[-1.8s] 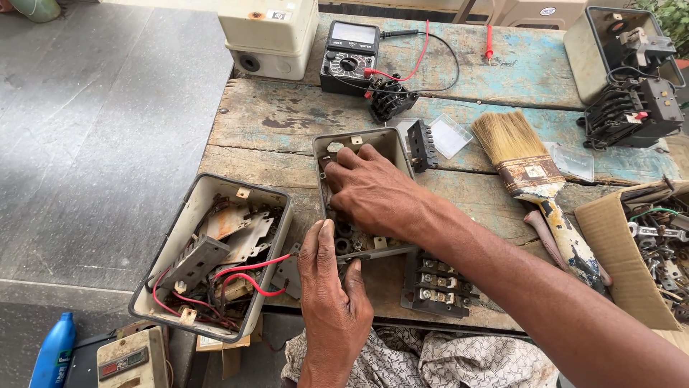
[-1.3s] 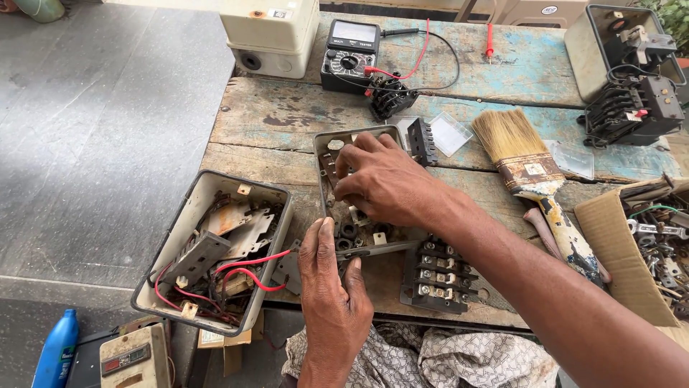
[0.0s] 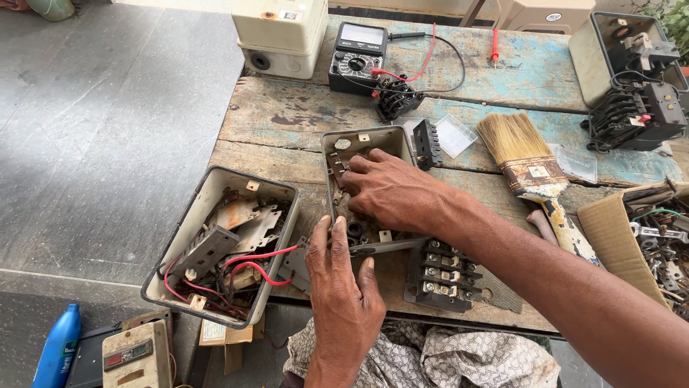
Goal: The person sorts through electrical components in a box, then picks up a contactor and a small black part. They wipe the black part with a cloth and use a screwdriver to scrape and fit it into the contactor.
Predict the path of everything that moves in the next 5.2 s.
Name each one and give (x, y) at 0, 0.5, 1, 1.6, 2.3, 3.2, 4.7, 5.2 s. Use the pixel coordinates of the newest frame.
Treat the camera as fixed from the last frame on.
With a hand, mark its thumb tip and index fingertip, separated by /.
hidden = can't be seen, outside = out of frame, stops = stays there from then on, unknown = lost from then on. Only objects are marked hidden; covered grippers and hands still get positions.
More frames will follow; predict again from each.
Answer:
black contactor with metal terminals: (444, 276) (444, 276) (444, 276) (444, 276) (444, 276) (455, 272) (464, 267) (464, 267)
tiny metal spring: hidden (361, 181) (384, 202) (405, 227) (466, 278) (466, 264) (481, 285) (482, 287)
left hand: (368, 263)/(340, 220) (369, 255)/(347, 214) (390, 212)/(385, 194) (409, 234)/(408, 219) (461, 285)/(464, 280) (462, 291)/(451, 260) (472, 296)/(476, 270) (474, 313)/(482, 281)
right hand: (355, 215)/(358, 208) (368, 190)/(364, 186) (391, 204)/(375, 204) (420, 237)/(404, 219) (478, 288)/(464, 278) (472, 279)/(478, 262) (491, 297)/(486, 277) (486, 303)/(481, 288)

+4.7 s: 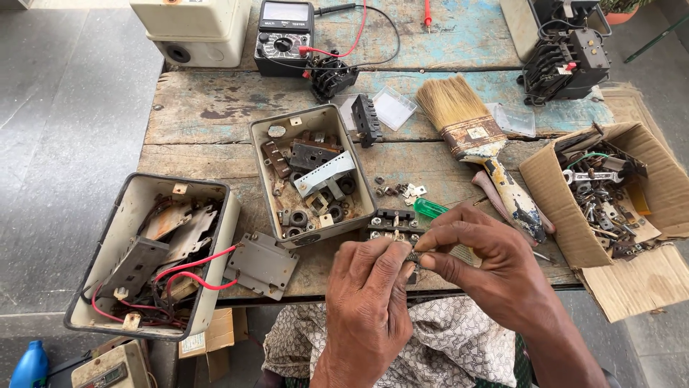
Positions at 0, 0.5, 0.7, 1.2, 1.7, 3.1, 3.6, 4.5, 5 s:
tiny metal spring: (413, 257) (414, 258) (420, 263) (432, 265) (419, 270) (399, 235) (398, 236) hidden hidden
left hand: (404, 268)/(404, 243) (407, 286)/(407, 252) (411, 288)/(414, 258) (406, 291)/(411, 264) (414, 289)/(416, 261) (383, 259)/(390, 236) (387, 258)/(388, 236) stops
right hand: (425, 267)/(420, 247) (422, 274)/(418, 259) (428, 277)/(417, 266) (450, 268)/(441, 261) (431, 276)/(421, 268) (409, 244)/(408, 232) (408, 245)/(406, 235) (400, 239)/(402, 200) (401, 233)/(406, 202)

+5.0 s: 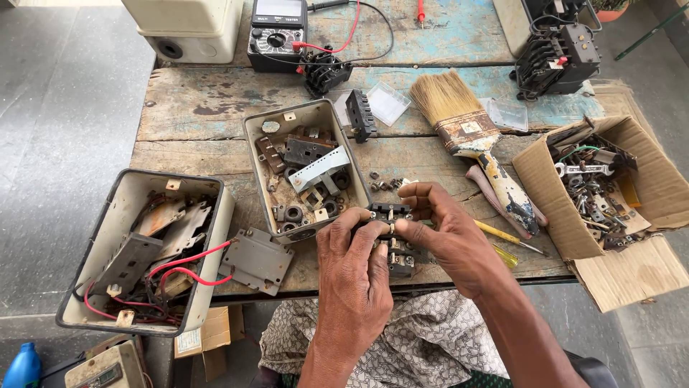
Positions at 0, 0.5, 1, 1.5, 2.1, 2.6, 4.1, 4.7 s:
black contactor with metal terminals: (392, 239) (391, 238) (389, 237) (382, 242) (389, 243) (385, 264) (382, 252) (396, 256)
small black ribbed plastic cover: (361, 115) (361, 115) (361, 115) (361, 115) (361, 115) (361, 115) (358, 116) (419, 150)
green-handled screwdriver: (490, 230) (490, 230) (490, 230) (490, 230) (490, 230) (471, 203) (484, 204) (484, 204)
left hand: (385, 247)/(385, 227) (383, 246)/(387, 230) (389, 266)/(365, 210) (373, 277)/(364, 217) (411, 274)/(360, 214) (395, 294)/(363, 223) (373, 285)/(372, 210) (382, 290)/(367, 236)
right hand: (396, 226)/(401, 196) (397, 225)/(403, 207) (412, 229)/(411, 196) (369, 273)/(385, 209) (449, 237)/(450, 194) (469, 228)/(470, 203) (365, 129)/(384, 118) (451, 171)/(431, 169)

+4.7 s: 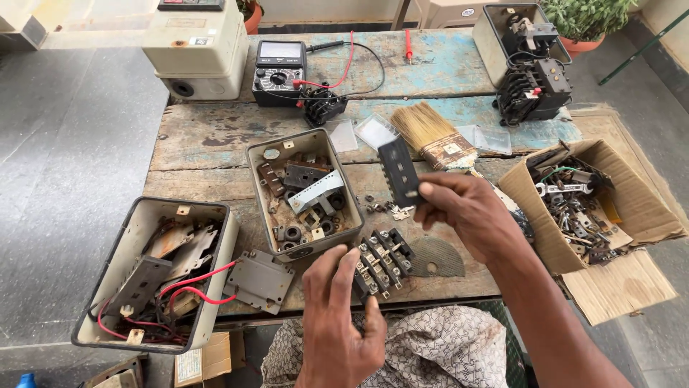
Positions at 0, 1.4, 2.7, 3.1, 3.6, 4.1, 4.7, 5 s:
black contactor with metal terminals: (381, 265) (388, 295) stops
small black ribbed plastic cover: (399, 171) (431, 330) (425, 346) (426, 360) (429, 351) (416, 343) (441, 355) (450, 364)
white patterned cloth: (404, 350) (404, 350) (341, 371) (339, 368) (344, 365) (343, 369) (357, 362) (349, 358)
left hand: (372, 298)/(354, 248) (426, 333)/(409, 294) (409, 334)/(419, 315) (398, 341)/(413, 319) (420, 339)/(426, 321) (391, 331)/(425, 319) (461, 381)/(452, 335) (453, 384)/(453, 338)
right hand: (427, 188)/(410, 188) (467, 345)/(457, 318) outside/(452, 379) outside (441, 338)/(452, 335) (417, 356)/(426, 351) (471, 329)/(467, 313) (450, 334)/(453, 328)

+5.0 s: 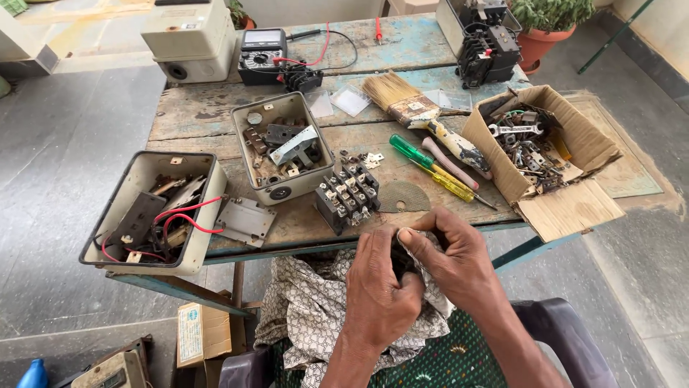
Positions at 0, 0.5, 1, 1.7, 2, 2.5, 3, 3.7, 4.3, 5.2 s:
small black ribbed plastic cover: (401, 259) (398, 261) (391, 259) (401, 264) (377, 247) (391, 257) (399, 261) (384, 255) (367, 244) (370, 247)
white patterned cloth: (334, 308) (332, 310) (323, 310) (328, 311) (370, 326) (327, 313) (330, 312) (321, 314) (372, 313) (309, 320)
left hand: (403, 274)/(400, 232) (401, 279)/(394, 239) (393, 272)/(387, 228) (400, 277)/(397, 245) (381, 261)/(372, 225) (403, 268)/(397, 225) (407, 265)/(399, 245) (363, 236)/(391, 226) (338, 224)/(356, 226) (344, 226)/(359, 220)
right hand: (402, 237)/(408, 237) (417, 255)/(424, 251) (396, 246)/(401, 235) (399, 233)/(407, 225) (413, 261)/(418, 254) (412, 238)/(406, 222) (411, 223)/(406, 229) (390, 247)/(387, 230) (412, 254)/(407, 241) (385, 273)/(391, 264)

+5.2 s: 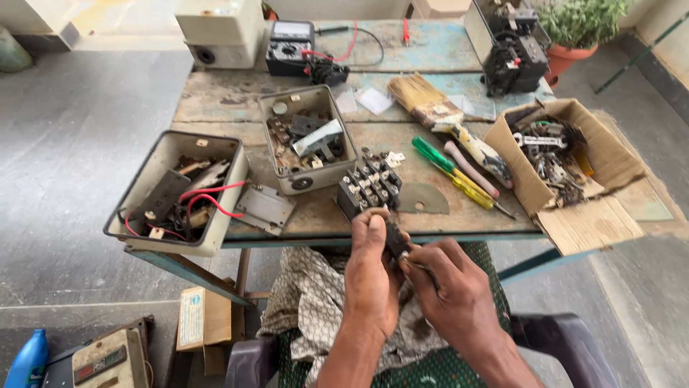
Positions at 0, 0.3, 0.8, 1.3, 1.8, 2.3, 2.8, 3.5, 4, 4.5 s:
small black ribbed plastic cover: (394, 241) (400, 244) (399, 258) (400, 250) (413, 261) (409, 269) (397, 258) (389, 260) (390, 259) (392, 253)
white patterned cloth: (334, 307) (341, 309) (337, 306) (342, 306) (352, 306) (342, 308) (340, 308) (334, 308) (345, 309) (346, 306)
left hand: (371, 219)/(384, 214) (369, 219)/(386, 218) (380, 227)/(399, 229) (378, 225)/(399, 226) (379, 231)/(405, 237) (389, 236)/(412, 226) (365, 225)/(392, 238) (374, 223)/(382, 229) (362, 222)/(375, 231) (410, 250)/(398, 228)
right hand: (409, 268)/(416, 259) (431, 256)/(442, 248) (399, 231)/(406, 225) (405, 253)/(412, 245) (447, 225)/(452, 221) (405, 226)/(414, 221) (409, 289)/(412, 278) (397, 269)/(404, 258) (435, 240)/(427, 241) (456, 236)/(445, 238)

